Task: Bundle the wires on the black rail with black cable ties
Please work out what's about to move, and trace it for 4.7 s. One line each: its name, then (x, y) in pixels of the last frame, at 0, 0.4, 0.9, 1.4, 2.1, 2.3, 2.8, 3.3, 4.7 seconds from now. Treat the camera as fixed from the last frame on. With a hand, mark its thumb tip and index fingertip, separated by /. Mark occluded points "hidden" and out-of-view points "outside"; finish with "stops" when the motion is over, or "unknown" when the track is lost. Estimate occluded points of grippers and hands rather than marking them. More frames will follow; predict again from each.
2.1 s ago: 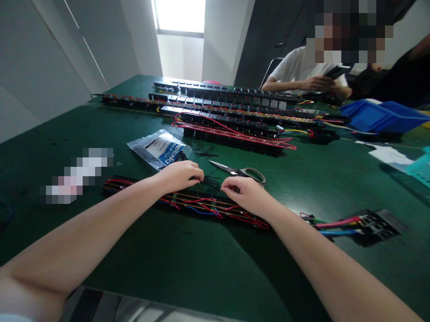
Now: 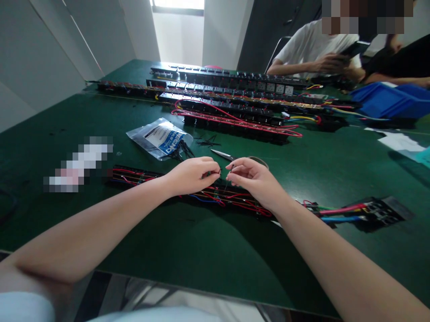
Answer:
black cable tie: (222, 177) (224, 178) (224, 179) (223, 181) (222, 184) (221, 186) (221, 186) stops
left hand: (218, 176)/(218, 178) (218, 175)/(216, 178) (220, 180)/(224, 179) (219, 187)/(218, 188) (215, 189)/(217, 189) (210, 191)/(215, 189) (208, 189)/(213, 189) (212, 200)/(216, 199) (145, 136)/(153, 136)
right hand: (225, 178)/(227, 169) (229, 171)/(228, 169) (230, 177)/(227, 176) (228, 179)/(227, 176) (229, 175)/(226, 176) (227, 177)/(225, 180) (224, 179)/(221, 182) (220, 187)/(213, 189) (219, 187)/(215, 189)

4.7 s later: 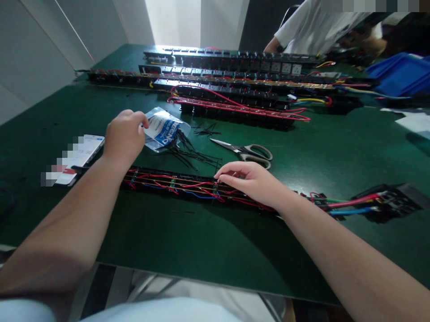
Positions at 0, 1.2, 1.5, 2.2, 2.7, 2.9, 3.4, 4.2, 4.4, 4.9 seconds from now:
left hand: (138, 126)/(148, 127) (214, 197)/(210, 201) (216, 197)/(216, 200) (216, 189)/(213, 191) (216, 191)/(213, 194) (215, 191)/(213, 193) (216, 191)/(213, 193) (210, 197)/(212, 196) stops
right hand: (218, 177)/(215, 180) (217, 182)/(213, 185) (217, 183)/(215, 184) (219, 191)/(219, 191) (218, 190)/(218, 188) (219, 190)/(218, 188) (220, 189)/(218, 186) (221, 184)/(224, 180) stops

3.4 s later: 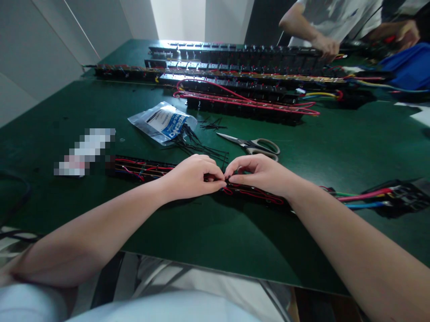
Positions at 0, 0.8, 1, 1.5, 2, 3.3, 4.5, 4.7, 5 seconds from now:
left hand: (224, 183)/(221, 185) (217, 189)/(220, 188) (218, 189)/(219, 187) (219, 190)/(220, 187) (214, 189)/(220, 189) (227, 188)/(227, 191) (227, 186)/(224, 189) stops
right hand: (228, 180)/(226, 179) (230, 175)/(232, 172) (228, 178)/(232, 172) (229, 176)/(230, 173) (232, 171)/(233, 170) (231, 179)/(227, 179) (230, 182)/(230, 182) stops

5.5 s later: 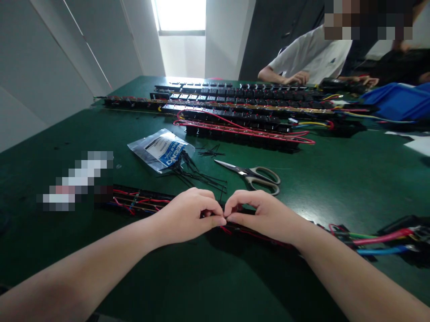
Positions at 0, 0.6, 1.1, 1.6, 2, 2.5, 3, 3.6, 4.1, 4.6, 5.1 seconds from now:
black cable tie: (224, 212) (224, 212) (224, 213) (224, 215) (224, 216) (223, 215) (220, 217) (220, 226) stops
left hand: (225, 219)/(221, 223) (226, 220)/(223, 220) (224, 222)/(223, 221) (222, 224)/(219, 224) (221, 224)/(220, 223) (220, 225)/(219, 225) (223, 230)/(212, 235) (225, 248)/(212, 250) (225, 252)/(212, 255) (224, 253)/(210, 256) (227, 257)/(213, 264)
right hand: (227, 217)/(225, 219) (227, 219)/(228, 222) (227, 216)/(226, 219) (226, 220)/(226, 220) (226, 218)/(226, 221) (229, 222)/(221, 215) (220, 235)/(219, 225) (223, 229)/(219, 224) stops

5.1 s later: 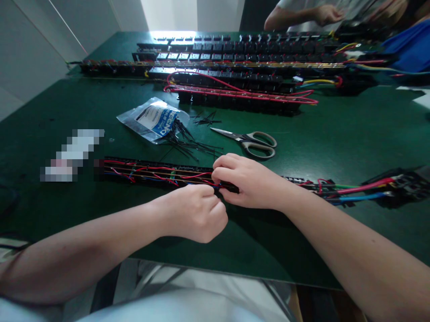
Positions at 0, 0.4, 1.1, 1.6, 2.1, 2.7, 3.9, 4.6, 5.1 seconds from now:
black cable tie: (216, 188) (217, 187) (217, 188) (217, 188) (217, 188) (218, 188) (215, 173) (218, 173) (219, 170)
left hand: (224, 209)/(212, 216) (223, 200)/(207, 210) (225, 206)/(208, 214) (224, 204)/(207, 213) (224, 204)/(209, 213) (226, 224)/(214, 228) (210, 160)/(211, 161) (215, 169)/(215, 171) (215, 164)/(214, 168)
right hand: (221, 187)/(217, 185) (222, 187)/(217, 185) (221, 187)/(216, 185) (222, 187)/(217, 185) (221, 187)/(216, 186) (223, 186)/(217, 187) (223, 186)/(218, 187) (232, 161)/(230, 172) (223, 164)/(223, 171)

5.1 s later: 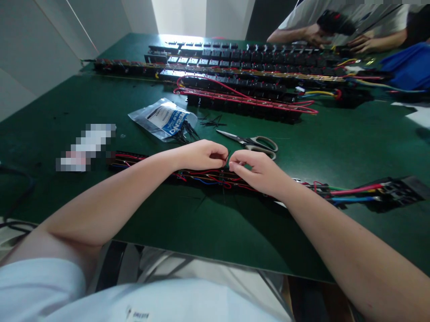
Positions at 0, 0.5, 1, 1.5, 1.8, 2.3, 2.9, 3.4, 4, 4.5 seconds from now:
left hand: (222, 164)/(220, 168) (224, 162)/(224, 163) (224, 159)/(224, 162) (223, 158)/(224, 159) (222, 158)/(224, 158) (225, 158)/(223, 159) (225, 158)/(224, 159) (221, 149)/(222, 151) (222, 148)/(224, 149) (204, 153)/(207, 152)
right hand: (230, 165)/(229, 171) (227, 171)/(222, 172) (227, 171)/(221, 173) (227, 171)/(222, 173) (227, 171)/(222, 173) (228, 175)/(222, 174) (225, 180)/(227, 176) (230, 167)/(229, 176) stops

